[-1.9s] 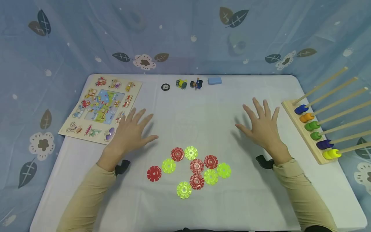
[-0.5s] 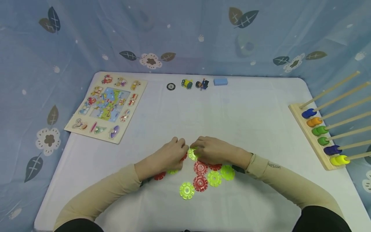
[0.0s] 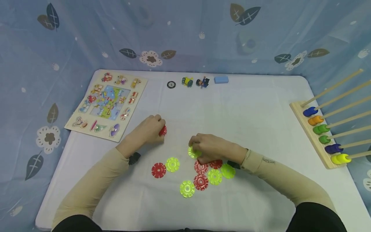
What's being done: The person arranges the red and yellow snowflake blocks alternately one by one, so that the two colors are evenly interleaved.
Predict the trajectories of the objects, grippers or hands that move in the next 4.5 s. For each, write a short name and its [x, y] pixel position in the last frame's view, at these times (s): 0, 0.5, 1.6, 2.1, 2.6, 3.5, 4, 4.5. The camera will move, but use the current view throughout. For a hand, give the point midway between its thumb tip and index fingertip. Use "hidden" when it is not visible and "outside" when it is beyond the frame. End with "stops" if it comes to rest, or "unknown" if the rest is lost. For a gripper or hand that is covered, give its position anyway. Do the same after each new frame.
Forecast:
red snowflake block: [162, 130] [153, 125] [150, 127] stops
yellow snowflake block: [194, 151] [193, 152] [190, 125] [169, 123] [161, 126] stops
left hand: [163, 132] [154, 127] [150, 130] stops
right hand: [198, 157] [194, 155] [189, 122] [167, 119] [160, 123] [202, 136] [213, 166] [214, 165]

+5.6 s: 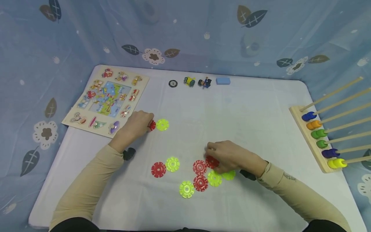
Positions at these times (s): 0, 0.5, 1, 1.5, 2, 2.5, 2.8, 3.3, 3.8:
red snowflake block: [212, 162] [211, 160] [201, 139] [180, 128] [175, 127] stops
yellow snowflake block: [173, 164] [173, 164] [173, 164] [173, 164] [173, 164] [173, 164] [173, 164] [172, 169] [186, 153]
right hand: [211, 165] [210, 164] [199, 141] [178, 128] [172, 127] [175, 151] [174, 168] [173, 171] [184, 156]

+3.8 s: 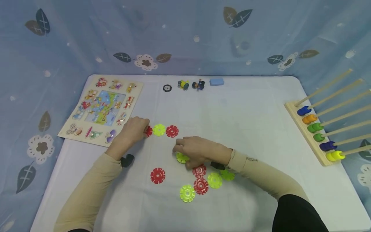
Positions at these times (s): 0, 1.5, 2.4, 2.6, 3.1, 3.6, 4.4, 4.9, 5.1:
yellow snowflake block: [183, 157] [185, 130] stops
red snowflake block: [199, 171] [199, 171] [199, 171] [199, 171] [199, 170] [203, 139] [197, 130] stops
right hand: [181, 159] [189, 136] [202, 169] [200, 173] [199, 172] [199, 139] [193, 127] [196, 134] [200, 143]

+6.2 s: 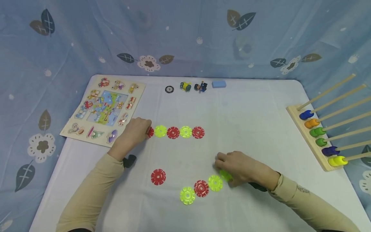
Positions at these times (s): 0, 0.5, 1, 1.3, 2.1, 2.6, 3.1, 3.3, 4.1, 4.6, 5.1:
yellow snowflake block: [226, 175] [220, 151] [213, 133] stops
right hand: [225, 177] [220, 155] [213, 136] [211, 135] [210, 135] [211, 155] [210, 176] [208, 181] [200, 195] [199, 193] [200, 185]

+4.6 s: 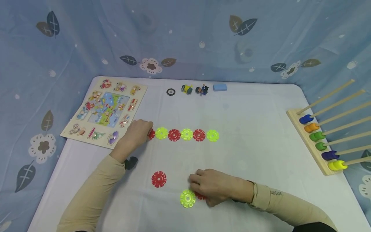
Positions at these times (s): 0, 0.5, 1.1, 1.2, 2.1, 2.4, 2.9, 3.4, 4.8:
red snowflake block: [201, 195] [201, 185] [225, 143] [227, 139] [224, 136] stops
yellow snowflake block: [216, 186] [216, 186] [216, 186] [216, 186] [216, 186] [216, 186] [216, 186] [215, 187] [232, 158]
right hand: [200, 196] [201, 187] [223, 147] [225, 142] [223, 140] [219, 154] [213, 184] [212, 191] [232, 161]

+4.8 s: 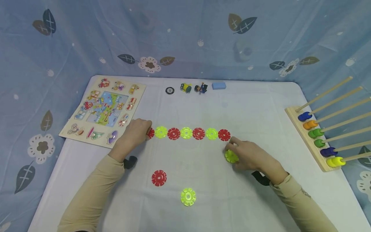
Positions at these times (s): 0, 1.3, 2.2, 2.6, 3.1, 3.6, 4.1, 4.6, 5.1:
yellow snowflake block: [231, 156] [236, 136] stops
red snowflake block: [159, 178] [159, 178] [159, 178] [159, 178] [158, 179] [160, 183] [166, 176] [198, 158] [237, 148]
right hand: [232, 159] [237, 138] [206, 163] [182, 177] [160, 185] [160, 185] [167, 178] [198, 162] [236, 151]

